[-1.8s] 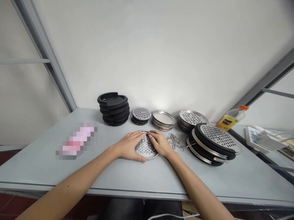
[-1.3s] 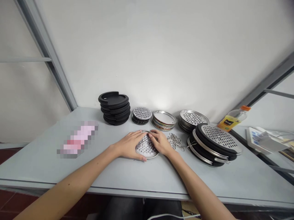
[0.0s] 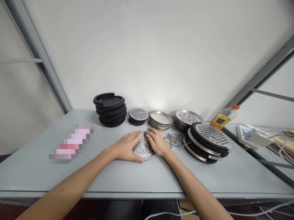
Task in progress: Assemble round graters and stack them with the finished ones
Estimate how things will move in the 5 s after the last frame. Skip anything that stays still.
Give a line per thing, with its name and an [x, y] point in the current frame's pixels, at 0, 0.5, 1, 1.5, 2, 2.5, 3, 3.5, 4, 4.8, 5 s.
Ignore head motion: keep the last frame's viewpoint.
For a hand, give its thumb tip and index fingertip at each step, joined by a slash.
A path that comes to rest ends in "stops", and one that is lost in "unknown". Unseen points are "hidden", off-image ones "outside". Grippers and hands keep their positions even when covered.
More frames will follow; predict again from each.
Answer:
round steel grater tray with colourful underside: [144, 145] [141, 143] [141, 143] [140, 143] [140, 146] [140, 148] [141, 149] [142, 149] [143, 148] [140, 146] [137, 140]
left hand: [142, 163]/[144, 132] [139, 160]/[142, 130] [138, 145]/[138, 129] [138, 145]/[139, 130] [136, 147]/[139, 133] [136, 148]/[140, 135] [138, 152]/[141, 137] [138, 164]/[144, 137] [138, 162]/[143, 137] [138, 160]/[140, 134] [140, 152]/[138, 132]
right hand: [148, 135]/[144, 133] [150, 135]/[147, 133] [146, 140]/[143, 130] [146, 140]/[143, 132] [146, 139]/[143, 135] [147, 138]/[144, 136] [149, 141]/[145, 137] [150, 141]/[146, 138] [150, 139]/[147, 137] [178, 116]/[178, 114] [179, 118]/[178, 117]

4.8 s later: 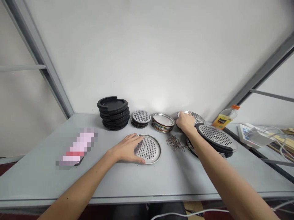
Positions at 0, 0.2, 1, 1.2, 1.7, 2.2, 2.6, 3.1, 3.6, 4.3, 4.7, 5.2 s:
round steel grater tray with colourful underside: [147, 149] [144, 143] [146, 143] [145, 143] [145, 143] [145, 143] [145, 143] [150, 147] [150, 147] [151, 147] [149, 146] [148, 146]
round perforated steel grater lid: [192, 119] [192, 118] [192, 118] [192, 117] [191, 113] [193, 109] [179, 104] [150, 126] [150, 132] [149, 137] [147, 138] [147, 141]
left hand: [145, 164]/[145, 137] [146, 155]/[142, 135] stops
right hand: [181, 118]/[180, 116] [182, 119]/[180, 119] [181, 115]/[179, 115] [183, 114]/[181, 113] [188, 110]/[184, 109] [184, 113]/[181, 115] [181, 108]/[175, 110] [164, 123]/[168, 124] [162, 126]/[163, 124] [157, 129]/[153, 127] [153, 141]/[150, 130] [152, 157]/[148, 132]

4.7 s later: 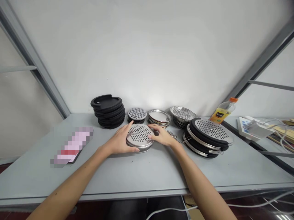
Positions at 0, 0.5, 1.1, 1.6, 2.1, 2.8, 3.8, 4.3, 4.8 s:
round steel grater tray with colourful underside: [140, 143] [140, 142] [140, 142] [139, 142] [139, 142] [139, 142] [139, 141] [140, 134] [140, 133]
left hand: [138, 151]/[133, 121] [137, 155]/[134, 124] [136, 156]/[135, 126] [135, 157]/[134, 126] [136, 157]/[135, 127] [138, 157]/[136, 131] [138, 156]/[140, 138] [136, 137]/[139, 130] [136, 137]/[138, 126]
right hand: [147, 138]/[145, 127] [146, 153]/[143, 129] [145, 153]/[143, 131] [145, 153]/[143, 132] [145, 154]/[144, 133] [145, 154]/[143, 132] [144, 151]/[143, 131] [145, 140]/[144, 126] [145, 136]/[144, 129]

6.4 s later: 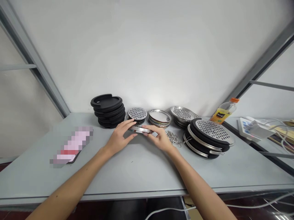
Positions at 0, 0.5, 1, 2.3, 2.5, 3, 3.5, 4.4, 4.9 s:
round steel grater tray with colourful underside: [141, 131] [141, 126] [141, 122] [140, 122] [140, 121] [140, 134] [141, 131] [138, 126] [137, 135]
left hand: [136, 134]/[137, 123] [131, 125]/[131, 120] [130, 124]/[129, 120] [128, 122]/[130, 118] [128, 122]/[130, 118] [137, 139]/[141, 127] [136, 136]/[140, 127] [128, 123]/[130, 117] [138, 143]/[137, 125]
right hand: [146, 134]/[142, 128] [147, 130]/[149, 120] [151, 126]/[149, 121] [147, 129]/[145, 128] [147, 129]/[145, 129] [147, 134]/[141, 128] [148, 131]/[150, 118] [148, 131]/[144, 125] [144, 138]/[138, 132]

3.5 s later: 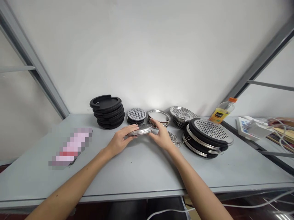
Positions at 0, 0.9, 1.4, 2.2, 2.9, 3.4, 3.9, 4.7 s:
round steel grater tray with colourful underside: [140, 131] [137, 126] [136, 136] [137, 140] [137, 139] [138, 140] [138, 140] [140, 142]
round perforated steel grater lid: [140, 128] [138, 131] [136, 133] [137, 137] [137, 136] [138, 137] [138, 137] [140, 140]
left hand: [135, 136]/[139, 128] [127, 124]/[130, 118] [137, 144]/[136, 126] [137, 152]/[135, 128] [137, 151]/[135, 129] [137, 154]/[136, 131] [137, 155]/[137, 132] [138, 151]/[139, 133]
right hand: [147, 132]/[149, 119] [147, 131]/[143, 126] [143, 139]/[137, 133] [142, 151]/[139, 134] [140, 147]/[138, 133] [141, 151]/[141, 132] [141, 150]/[141, 132] [141, 146]/[141, 131]

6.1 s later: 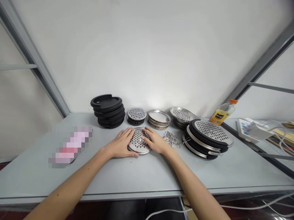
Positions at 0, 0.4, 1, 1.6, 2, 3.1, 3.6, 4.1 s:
round steel grater tray with colourful underside: [140, 142] [140, 142] [139, 138] [137, 136] [138, 133] [142, 121] [141, 132] [137, 138]
round perforated steel grater lid: [140, 140] [140, 139] [139, 136] [137, 133] [138, 130] hidden [141, 129] [137, 135]
right hand: [142, 137]/[141, 129] [143, 135]/[141, 130] [146, 132]/[145, 129] [142, 144]/[139, 131] [143, 139]/[141, 129] [152, 127]/[148, 124] [147, 134]/[142, 128] [143, 145]/[136, 136]

